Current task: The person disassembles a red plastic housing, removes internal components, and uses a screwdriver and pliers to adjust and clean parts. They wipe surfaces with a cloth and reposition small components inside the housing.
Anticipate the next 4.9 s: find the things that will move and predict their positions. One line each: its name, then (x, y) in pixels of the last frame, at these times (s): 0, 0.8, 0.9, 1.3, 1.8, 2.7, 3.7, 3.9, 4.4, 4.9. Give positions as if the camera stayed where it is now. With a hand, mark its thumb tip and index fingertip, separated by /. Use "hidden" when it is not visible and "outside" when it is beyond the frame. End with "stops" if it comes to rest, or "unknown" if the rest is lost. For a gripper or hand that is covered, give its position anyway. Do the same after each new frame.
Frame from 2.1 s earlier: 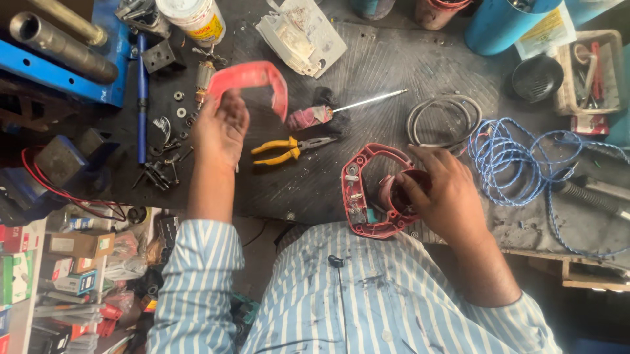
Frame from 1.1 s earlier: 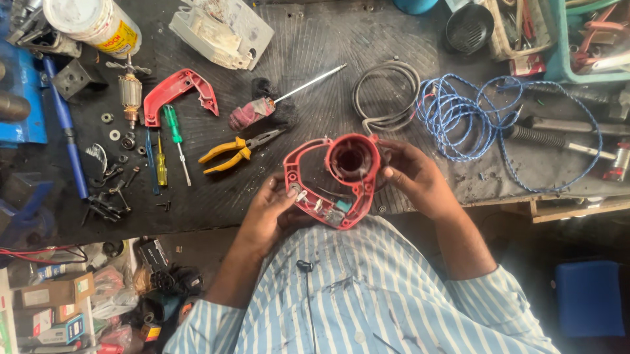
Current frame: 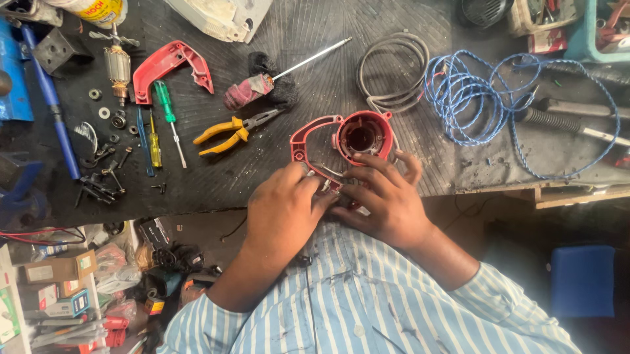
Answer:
left hand: (332, 198)/(320, 184) (323, 202)/(322, 187) (325, 205)/(322, 182) (315, 194)/(318, 178) (328, 206)/(325, 198) (329, 189)/(323, 177) (311, 226)/(313, 206) (313, 207)/(302, 188) (330, 197)/(338, 182) (319, 199)/(314, 192)
right hand: (338, 210)/(345, 190) (337, 211)/(342, 186) (335, 209)/(334, 187) (340, 207)/(341, 196) (339, 200)/(342, 191) (337, 201)/(341, 190) (339, 197)/(344, 189) (337, 199)/(342, 190) (340, 206)/(344, 194) (337, 201)/(341, 192)

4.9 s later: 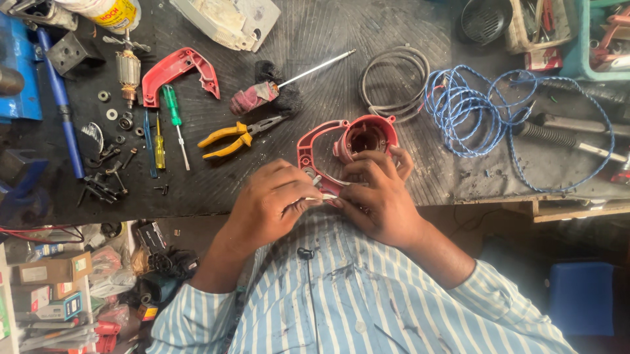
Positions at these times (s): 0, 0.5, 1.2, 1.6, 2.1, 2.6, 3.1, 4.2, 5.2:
red plastic motor housing: (348, 157) (345, 162) (347, 160) (347, 156) (338, 149) (336, 152) (326, 162) (324, 166) (335, 163)
left hand: (320, 202)/(316, 195) (315, 251)/(324, 227) (322, 215)/(325, 201) (320, 211)/(318, 199) (323, 192)/(313, 182) (307, 198)/(304, 196) (257, 211)/(239, 213) (287, 223)/(293, 211) (319, 207)/(319, 203)
right hand: (338, 206)/(342, 196) (334, 214)/(351, 205) (336, 217)/(338, 207) (343, 203)/(350, 204) (329, 190)/(337, 190) (320, 206)/(334, 204) (325, 212)/(327, 201) (321, 225)/(328, 219) (422, 252)/(410, 251)

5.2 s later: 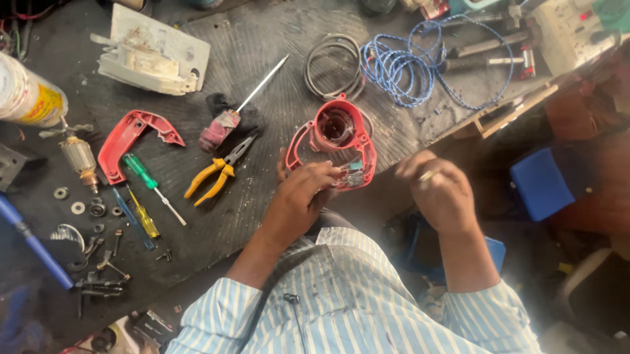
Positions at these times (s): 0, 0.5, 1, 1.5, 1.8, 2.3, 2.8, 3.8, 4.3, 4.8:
red plastic motor housing: (332, 146) (339, 148) (340, 146) (339, 140) (342, 137) (347, 136) (342, 138) stops
left hand: (334, 189)/(333, 185) (338, 245)/(337, 237) (230, 261)/(225, 252) (345, 201)/(338, 183) (346, 183)/(339, 174) (353, 171)/(349, 164) (354, 196)/(349, 191) (331, 199)/(325, 198) (332, 190)/(325, 183) (337, 185)/(343, 171)
right hand: (437, 178)/(426, 184) (341, 248)/(351, 241) (376, 186)/(377, 174) (351, 187)/(340, 164) (376, 184)/(371, 173) (376, 185)/(369, 150) (368, 182)/(357, 151) (365, 187)/(355, 156) stops

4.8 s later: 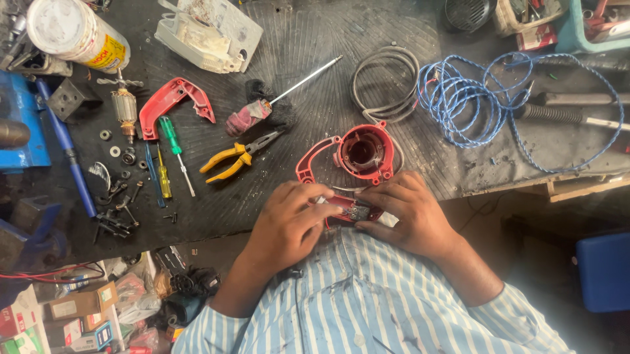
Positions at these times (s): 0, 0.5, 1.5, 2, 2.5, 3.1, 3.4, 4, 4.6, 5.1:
red plastic motor housing: (348, 172) (344, 179) (341, 189) (341, 189) (337, 185) (360, 173) (361, 180) (357, 183) (355, 190) (359, 188)
long screwdriver with pink handle: (249, 116) (249, 116) (584, 227) (566, 239) (482, 229) (492, 221) (488, 220) (456, 302) (476, 249) (453, 245)
black cloth: (269, 104) (269, 104) (357, 213) (306, 91) (264, 64) stops
left hand: (325, 220)/(334, 208) (243, 144)/(221, 118) (367, 250)/(372, 215) (249, 115)/(244, 108) (332, 251)/(341, 207) (378, 235)/(372, 203) (378, 228)/(376, 208) (366, 231)/(368, 211) (370, 235)/(359, 215) (371, 239)/(364, 218)
right hand: (360, 229)/(358, 192) (381, 209)/(388, 192) outside/(609, 158) (599, 353)/(568, 242) (441, 322)/(474, 260) (485, 295)/(496, 216) (492, 300)/(481, 232) outside/(430, 346) outside/(441, 326) outside

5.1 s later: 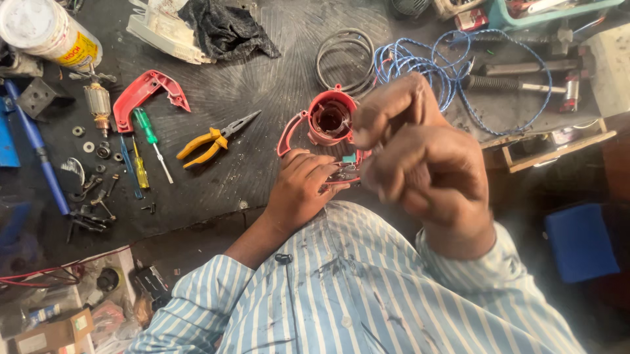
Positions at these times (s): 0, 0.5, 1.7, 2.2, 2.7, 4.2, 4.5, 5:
red plastic motor housing: (325, 133) (326, 131) (331, 125) (331, 129) (332, 128) (328, 119) (328, 119) (321, 125)
long screwdriver with pink handle: (413, 177) (429, 170) (390, 161) (407, 175) (404, 176) (408, 186) (419, 178) (430, 190)
left hand: (343, 188)/(334, 167) (342, 187)/(337, 167) (349, 185)/(341, 161) (339, 199)/(339, 168) (334, 175)/(330, 169) (337, 181)/(353, 140) (338, 182)/(348, 136) (335, 184)/(342, 143)
right hand: (420, 193)/(404, 189) (427, 233)/(432, 170) (364, 178)/(368, 147) (369, 167)/(370, 156) (368, 183)/(365, 165) (371, 187)/(354, 162) (348, 184)/(361, 159) (382, 185)/(380, 173)

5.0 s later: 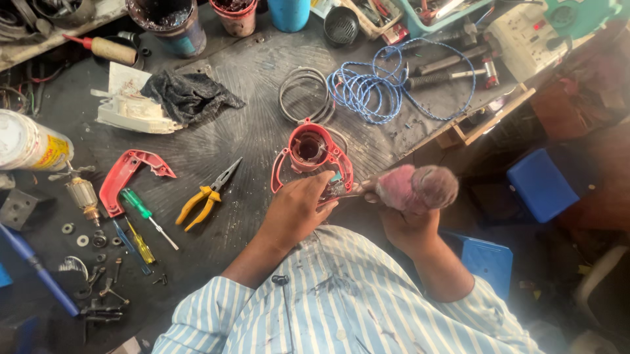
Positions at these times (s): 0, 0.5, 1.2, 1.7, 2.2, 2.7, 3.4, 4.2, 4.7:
red plastic motor housing: (312, 161) (313, 164) (315, 162) (317, 160) (316, 160) (316, 161) (316, 158) (315, 155) (325, 155)
long screwdriver with pink handle: (415, 188) (400, 196) (398, 210) (394, 199) (391, 203) (381, 201) (397, 221) (389, 225) (387, 228)
left hand: (334, 205)/(332, 170) (335, 209)/(333, 174) (337, 205)/(335, 173) (339, 206)/(340, 189) (338, 205)/(338, 190) (337, 206)/(334, 169) (333, 204)/(337, 174) (344, 223)/(341, 191) (350, 206)/(352, 173)
right hand: (376, 195)/(373, 187) (375, 204)/(367, 194) (364, 204)/(363, 202) (363, 203)/(366, 189) (357, 209)/(365, 193) (347, 207)/(375, 176) (379, 219)/(387, 194) (371, 251)/(383, 208) (385, 268)/(375, 211)

